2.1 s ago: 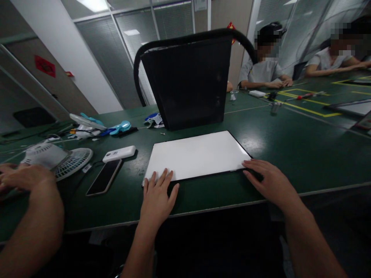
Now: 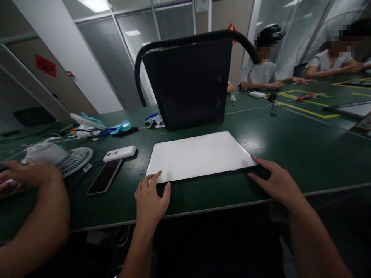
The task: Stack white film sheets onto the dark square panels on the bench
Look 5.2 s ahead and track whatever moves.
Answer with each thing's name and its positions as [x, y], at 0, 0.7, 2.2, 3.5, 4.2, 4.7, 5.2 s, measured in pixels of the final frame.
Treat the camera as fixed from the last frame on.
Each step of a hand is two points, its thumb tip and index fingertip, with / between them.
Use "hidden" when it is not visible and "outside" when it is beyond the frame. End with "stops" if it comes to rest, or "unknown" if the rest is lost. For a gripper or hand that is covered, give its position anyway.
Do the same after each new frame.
dark rectangular panel: [197, 158] [196, 159] [273, 187] hidden [217, 172] [216, 182] [218, 177]
opaque white film sheet: [197, 156] [196, 157] [272, 173] hidden [322, 151] stops
translucent film sheet: hidden hidden hidden hidden hidden [229, 173] [218, 175]
left hand: [165, 183]/[160, 172] [158, 184]/[155, 175] [255, 166]/[252, 159] unknown
right hand: [251, 172]/[252, 159] [258, 166]/[256, 160] unknown

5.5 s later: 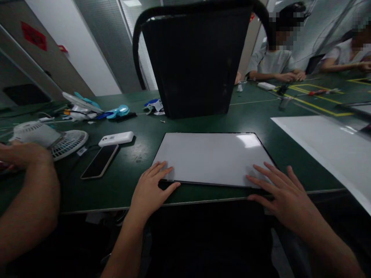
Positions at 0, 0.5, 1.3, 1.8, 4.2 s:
left hand: [177, 183]/[172, 169] [173, 179]/[169, 167] [173, 180]/[169, 168] [172, 179]/[169, 168] [165, 173]/[161, 164]
right hand: [256, 196]/[250, 179] [268, 179]/[277, 163] [282, 192]/[271, 178] [281, 192]/[271, 178] [316, 193]/[306, 181]

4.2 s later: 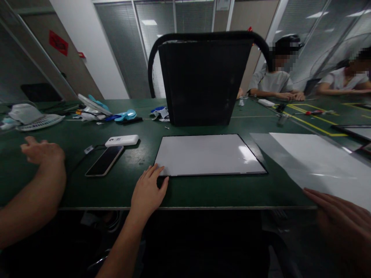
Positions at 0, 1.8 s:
translucent film sheet: [313, 170] [212, 177]
left hand: [166, 177]/[163, 168] [156, 182]/[162, 173]
right hand: [310, 207]/[299, 194] [291, 253]/[275, 243]

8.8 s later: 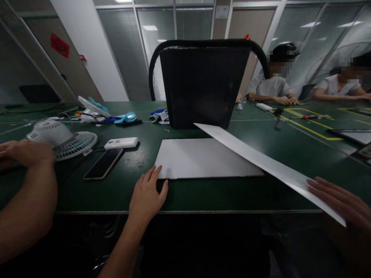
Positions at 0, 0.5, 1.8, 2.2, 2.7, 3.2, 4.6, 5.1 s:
dark rectangular panel: [205, 158] [205, 158] [205, 158] [205, 158] [206, 159] [209, 159] [217, 202] [244, 201]
opaque white film sheet: [264, 162] [209, 166] [205, 157] [205, 158] [206, 157] [209, 157] [225, 194] [256, 188]
left hand: [165, 180]/[161, 168] [160, 178]/[141, 159] [162, 181]/[163, 174] [163, 181]/[162, 172] [162, 181]/[157, 169] [156, 180]/[154, 169] [195, 189]/[193, 186] [231, 184]/[231, 178]
right hand: [318, 212]/[312, 193] [273, 196]/[264, 181] [266, 194]/[261, 178] [266, 194]/[261, 178] [263, 190]/[264, 175] [271, 184]/[278, 173] unknown

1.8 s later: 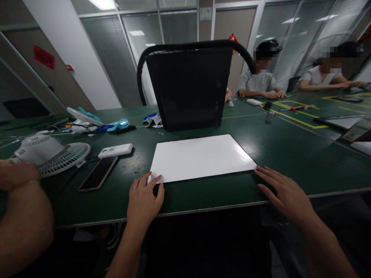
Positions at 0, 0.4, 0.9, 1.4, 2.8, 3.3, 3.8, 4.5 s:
dark rectangular panel: [199, 158] [199, 158] [200, 158] [203, 158] [212, 199] [238, 195] [228, 195] [191, 164]
opaque white film sheet: [199, 157] [200, 157] [200, 156] [202, 156] [217, 191] [244, 181] [299, 172] [303, 157]
left hand: [159, 184]/[160, 178] [160, 184]/[158, 176] [159, 185]/[153, 173] [152, 184]/[149, 174] [190, 189]/[188, 187] [225, 180]/[224, 174] [200, 176]/[200, 176] [190, 185]/[191, 183]
right hand: [260, 186]/[254, 171] [260, 186]/[255, 171] [257, 183]/[257, 168] [263, 176]/[269, 165] unknown

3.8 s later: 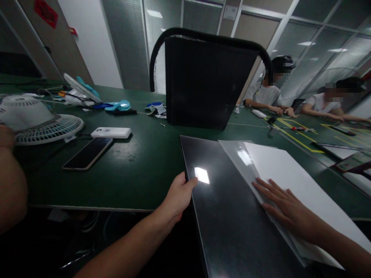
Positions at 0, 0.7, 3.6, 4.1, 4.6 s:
dark rectangular panel: [232, 205] [196, 164] [188, 161] stops
opaque white film sheet: [301, 193] [307, 179] hidden hidden [206, 159]
left hand: [202, 178]/[202, 178] [189, 185]/[191, 183] [154, 180]/[152, 170] [150, 181]/[151, 169] [146, 178]/[120, 154]
right hand: [264, 205]/[256, 185] [266, 193]/[255, 178] unknown

